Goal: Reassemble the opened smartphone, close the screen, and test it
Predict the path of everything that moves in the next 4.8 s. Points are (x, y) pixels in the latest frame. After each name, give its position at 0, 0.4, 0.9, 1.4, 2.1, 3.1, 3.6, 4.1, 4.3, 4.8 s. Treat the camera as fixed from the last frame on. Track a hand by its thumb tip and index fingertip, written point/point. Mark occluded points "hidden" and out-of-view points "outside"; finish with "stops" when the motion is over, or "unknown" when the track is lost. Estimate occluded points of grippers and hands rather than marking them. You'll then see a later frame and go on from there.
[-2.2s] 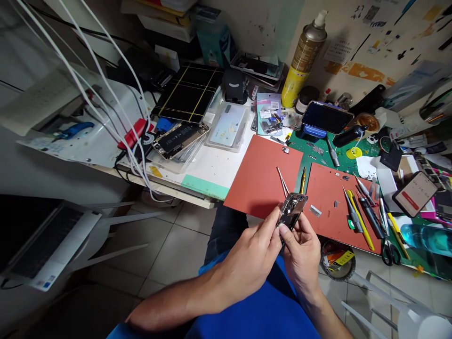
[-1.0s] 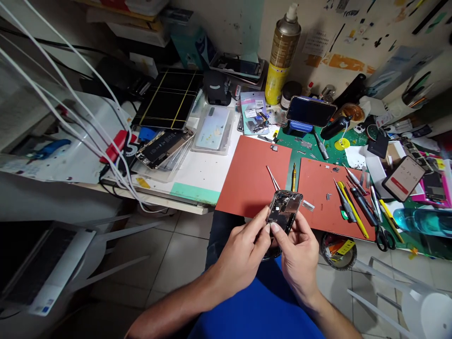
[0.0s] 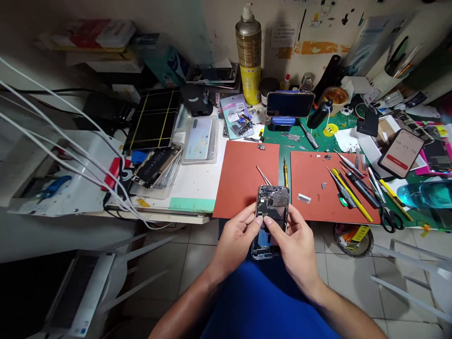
opened smartphone chassis: (270, 221) (267, 222) (270, 221) (271, 221) (267, 231) (266, 237) (268, 233) (272, 226) (274, 224) (276, 224)
left hand: (265, 214)/(268, 198) (261, 209)/(264, 200) (264, 216)/(267, 200) (265, 217)/(267, 200) (263, 210)/(267, 205) (265, 219)/(272, 217) (265, 217)/(271, 217) (270, 228)/(277, 227) stops
right hand: (267, 216)/(273, 202) (271, 218)/(274, 199) (269, 215)/(273, 200) (268, 216)/(273, 200) (277, 211)/(288, 194) (268, 212)/(271, 210) (269, 212)/(271, 212) (274, 218)/(274, 213) stops

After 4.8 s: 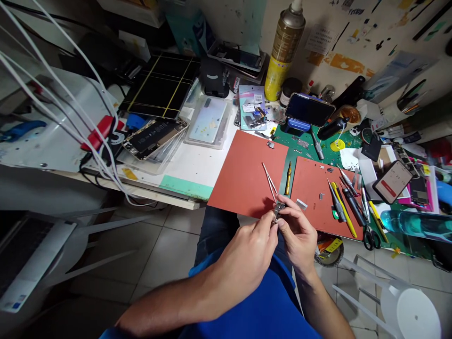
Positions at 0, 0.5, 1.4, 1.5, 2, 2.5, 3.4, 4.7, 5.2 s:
opened smartphone chassis: (277, 224) (277, 233) (278, 237) (278, 237) (277, 237) (279, 234) (277, 238) (280, 236) (281, 234)
left hand: (275, 227)/(281, 229) (276, 225)/(282, 229) (275, 222)/(277, 228) (276, 222)/(277, 226) (274, 222)/(276, 226) (273, 213)/(276, 209) (270, 210)/(273, 210) (273, 211)/(275, 210) (275, 221)/(280, 213)
right hand: (278, 219)/(278, 214) (279, 218)/(279, 213) (281, 218)/(281, 218) (281, 219)/(281, 219) (282, 218)/(280, 219) (288, 220)/(302, 202) (282, 223)/(290, 211) (286, 222)/(291, 211) (286, 215)/(287, 204)

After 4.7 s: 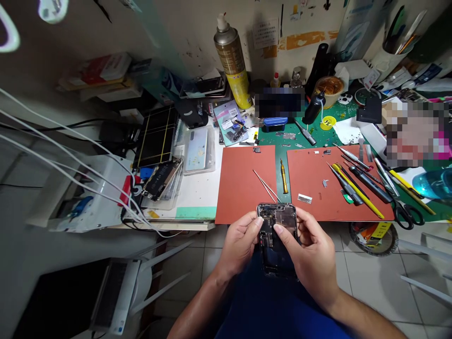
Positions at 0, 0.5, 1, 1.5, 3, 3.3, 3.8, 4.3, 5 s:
opened smartphone chassis: (277, 240) (276, 239) (277, 240) (276, 251) (278, 247) (279, 248) (279, 246) stops
left hand: (263, 218)/(271, 214) (268, 226)/(276, 216) (269, 226)/(277, 215) (274, 228)/(283, 230) (270, 221)/(280, 217) (270, 221)/(279, 217) (271, 221)/(278, 219) (263, 219)/(275, 220) (267, 220)/(276, 222)
right hand: (278, 225)/(285, 212) (271, 220)/(276, 206) (269, 219)/(276, 214) (277, 218)/(275, 214) (284, 214)/(284, 203) (285, 223)/(283, 206) (286, 223)/(284, 208) (283, 220)/(282, 203) (283, 222)/(282, 204)

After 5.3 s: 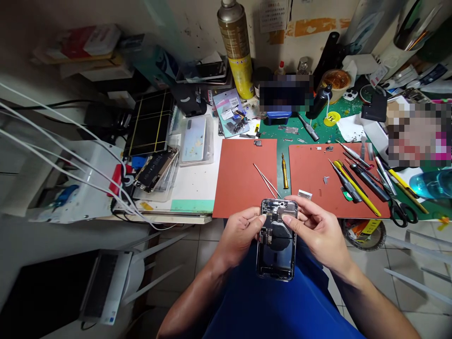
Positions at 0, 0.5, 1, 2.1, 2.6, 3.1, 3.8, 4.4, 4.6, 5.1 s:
opened smartphone chassis: (277, 238) (276, 238) (268, 233) (246, 201) (239, 191) (240, 194) (245, 195) (246, 196) (250, 194) (250, 194)
small flex cable part with yellow film: (256, 130) (256, 130) (256, 130) (256, 130) (256, 130) (256, 130) (268, 163) (258, 178) (241, 189) (231, 189)
left hand: (267, 216)/(274, 216) (266, 215)/(273, 218) (260, 210)/(267, 215) (236, 190)/(237, 195) (215, 188)/(220, 192) (220, 191)/(220, 179) (242, 205)/(258, 201) (250, 208)/(260, 198) (232, 225)/(239, 218) (218, 203)/(221, 195)
right hand: (285, 217)/(283, 199) (283, 216)/(282, 199) (274, 209)/(274, 196) (248, 221)/(255, 195) (237, 208)/(245, 188) (255, 131)/(260, 140) (263, 169)/(271, 179) (254, 184)/(262, 194) (237, 190)/(246, 202) (227, 191)/(234, 203)

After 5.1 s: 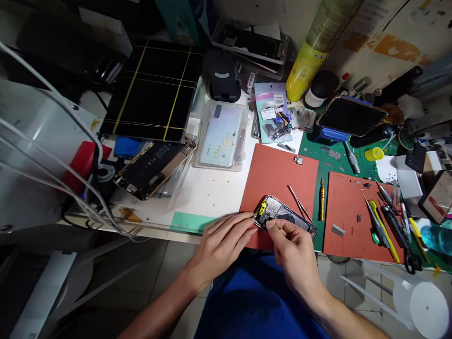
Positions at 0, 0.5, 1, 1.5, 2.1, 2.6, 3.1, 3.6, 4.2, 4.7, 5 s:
opened smartphone chassis: (285, 220) (285, 220) (285, 220) (285, 220) (285, 220) (278, 222) (274, 238) (279, 268) stops
small flex cable part with yellow film: (263, 210) (262, 209) (263, 208) (263, 207) (264, 208) (264, 206) (262, 216) (272, 232) stops
left hand: (249, 230)/(258, 222) (247, 229)/(260, 220) (253, 229)/(262, 216) (255, 231)/(261, 215) (252, 229)/(262, 218) (246, 235)/(258, 221) (258, 244)/(260, 221) (268, 252)/(273, 232) (267, 250)/(273, 244) (268, 253)/(272, 248) (268, 253)/(272, 251)
right hand: (268, 219)/(265, 228) (267, 217)/(265, 229) (266, 217)/(264, 229) (267, 215)/(265, 229) (267, 217)/(264, 227) (276, 236)/(279, 207) (268, 251)/(282, 220) (272, 247)/(279, 224) (273, 244)/(280, 226) stops

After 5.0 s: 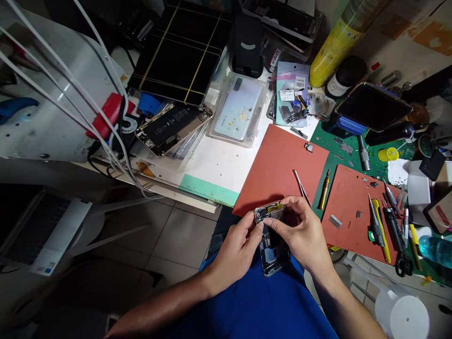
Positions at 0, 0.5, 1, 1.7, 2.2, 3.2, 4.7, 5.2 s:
left hand: (264, 224)/(268, 225) (263, 222)/(268, 222) (265, 222)/(269, 223) (264, 222)/(268, 221) (265, 220)/(270, 214) (265, 221)/(273, 212) (267, 212)/(273, 208) (271, 211)/(269, 219)
right hand: (267, 218)/(280, 206) (268, 217)/(280, 206) (270, 217)/(281, 207) (270, 218)/(279, 208) (269, 217)/(280, 208) (272, 216)/(284, 209) (283, 212)/(285, 208) (283, 211)/(284, 212)

